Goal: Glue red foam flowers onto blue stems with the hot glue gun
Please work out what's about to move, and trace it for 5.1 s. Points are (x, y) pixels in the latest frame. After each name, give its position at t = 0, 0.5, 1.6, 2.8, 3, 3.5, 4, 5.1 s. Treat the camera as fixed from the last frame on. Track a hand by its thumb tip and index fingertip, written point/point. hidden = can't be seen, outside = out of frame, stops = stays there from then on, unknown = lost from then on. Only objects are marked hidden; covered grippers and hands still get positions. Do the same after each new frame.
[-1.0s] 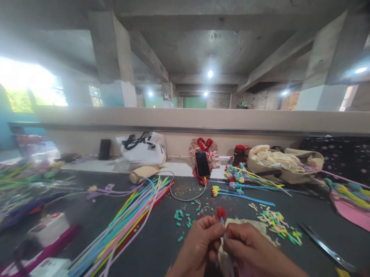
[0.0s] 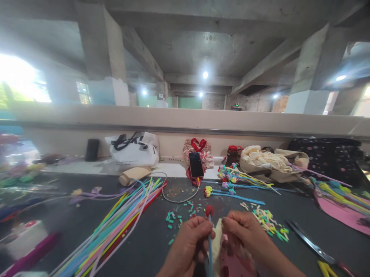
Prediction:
blue stem with red flower: (210, 237) (214, 231) (224, 234) (222, 241) (221, 246) (223, 248) (222, 246) (212, 238)
right hand: (222, 221)/(227, 238) (222, 222)/(219, 226) (232, 223)/(222, 216) (236, 208)/(223, 203) (237, 204)/(225, 206) (230, 228)/(223, 220) (231, 213)/(219, 213) (225, 213)/(221, 217)

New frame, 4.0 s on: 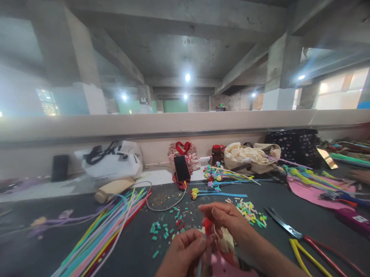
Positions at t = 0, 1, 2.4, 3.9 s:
blue stem with red flower: (203, 248) (190, 243) (205, 247) (192, 260)
left hand: (208, 238)/(205, 252) (198, 237)/(191, 245) (213, 246)/(208, 255) (197, 230)/(194, 239)
right hand: (210, 213)/(200, 215) (206, 214)/(204, 218) (210, 248)/(206, 240) outside/(227, 272)

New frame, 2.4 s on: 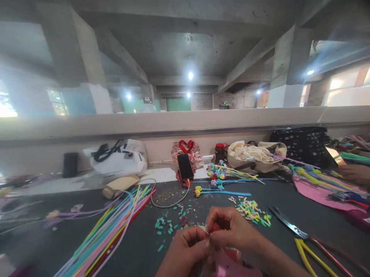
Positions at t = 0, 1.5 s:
blue stem with red flower: (208, 243) (196, 254)
pink hot glue gun: (225, 265) (217, 263)
left hand: (217, 242)/(211, 250) (201, 226)/(198, 235)
right hand: (214, 244)/(210, 236) outside/(230, 268)

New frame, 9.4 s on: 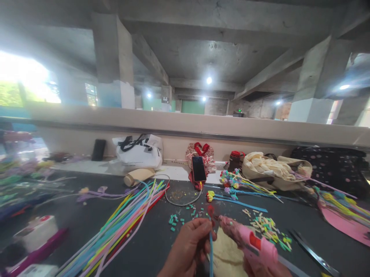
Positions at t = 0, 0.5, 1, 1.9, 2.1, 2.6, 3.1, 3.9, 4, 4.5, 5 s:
blue stem with red flower: (211, 239) (177, 229) (181, 235) (182, 232) (181, 230) (195, 231) (199, 233) (199, 235) (199, 235) (198, 241) (199, 242)
small red foam petal: hidden (195, 221) (195, 221) hidden hidden (199, 216) (201, 217) (202, 218) (202, 218) (210, 216) (209, 220)
left hand: (213, 221)/(213, 233) (179, 199)/(183, 198) (186, 208)/(188, 209) (185, 205)/(187, 209) (186, 206)/(187, 209) (198, 217)/(199, 223) (201, 217)/(201, 229) (201, 215)/(203, 230) (201, 215)/(204, 231) (204, 226)/(204, 235) (207, 227)/(207, 239)

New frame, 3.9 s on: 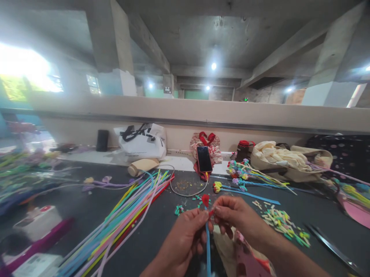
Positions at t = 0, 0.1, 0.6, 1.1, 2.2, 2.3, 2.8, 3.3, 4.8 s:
blue stem with red flower: (208, 231) (208, 230) (206, 237) (208, 238) (208, 240) (208, 240) (208, 239) (206, 232) (210, 228)
small red foam petal: (210, 212) (211, 212) (220, 210) (219, 214) (216, 214) (215, 214) (214, 213) hidden hidden
left hand: (210, 209)/(212, 225) (210, 210)/(213, 226) (213, 220)/(214, 231) (217, 222)/(216, 235) (218, 225)/(214, 234) (218, 225)/(214, 234) (218, 225)/(212, 234) (211, 214)/(209, 225) (215, 219)/(211, 228)
right hand: (214, 208)/(215, 217) (214, 208)/(215, 217) (223, 209)/(223, 214) (221, 216)/(223, 223) (220, 216)/(218, 219) (219, 216)/(217, 218) (218, 217)/(215, 218) (227, 199)/(222, 202) (216, 216)/(217, 222)

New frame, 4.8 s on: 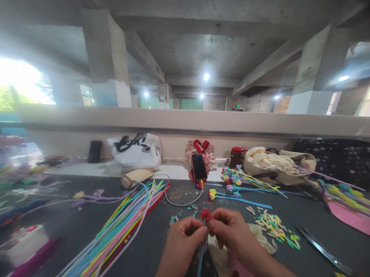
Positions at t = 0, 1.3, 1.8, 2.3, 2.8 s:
blue stem with red flower: (203, 237) (196, 235) (197, 232) (204, 237) (185, 238)
left hand: (209, 226)/(205, 237) (200, 219)/(201, 224) (199, 217)/(193, 227) (200, 218)/(196, 224) (191, 212)/(189, 218)
right hand: (210, 224)/(211, 230) (208, 222)/(211, 241) (211, 228)/(213, 230) (204, 234)/(205, 247) (213, 216)/(211, 224)

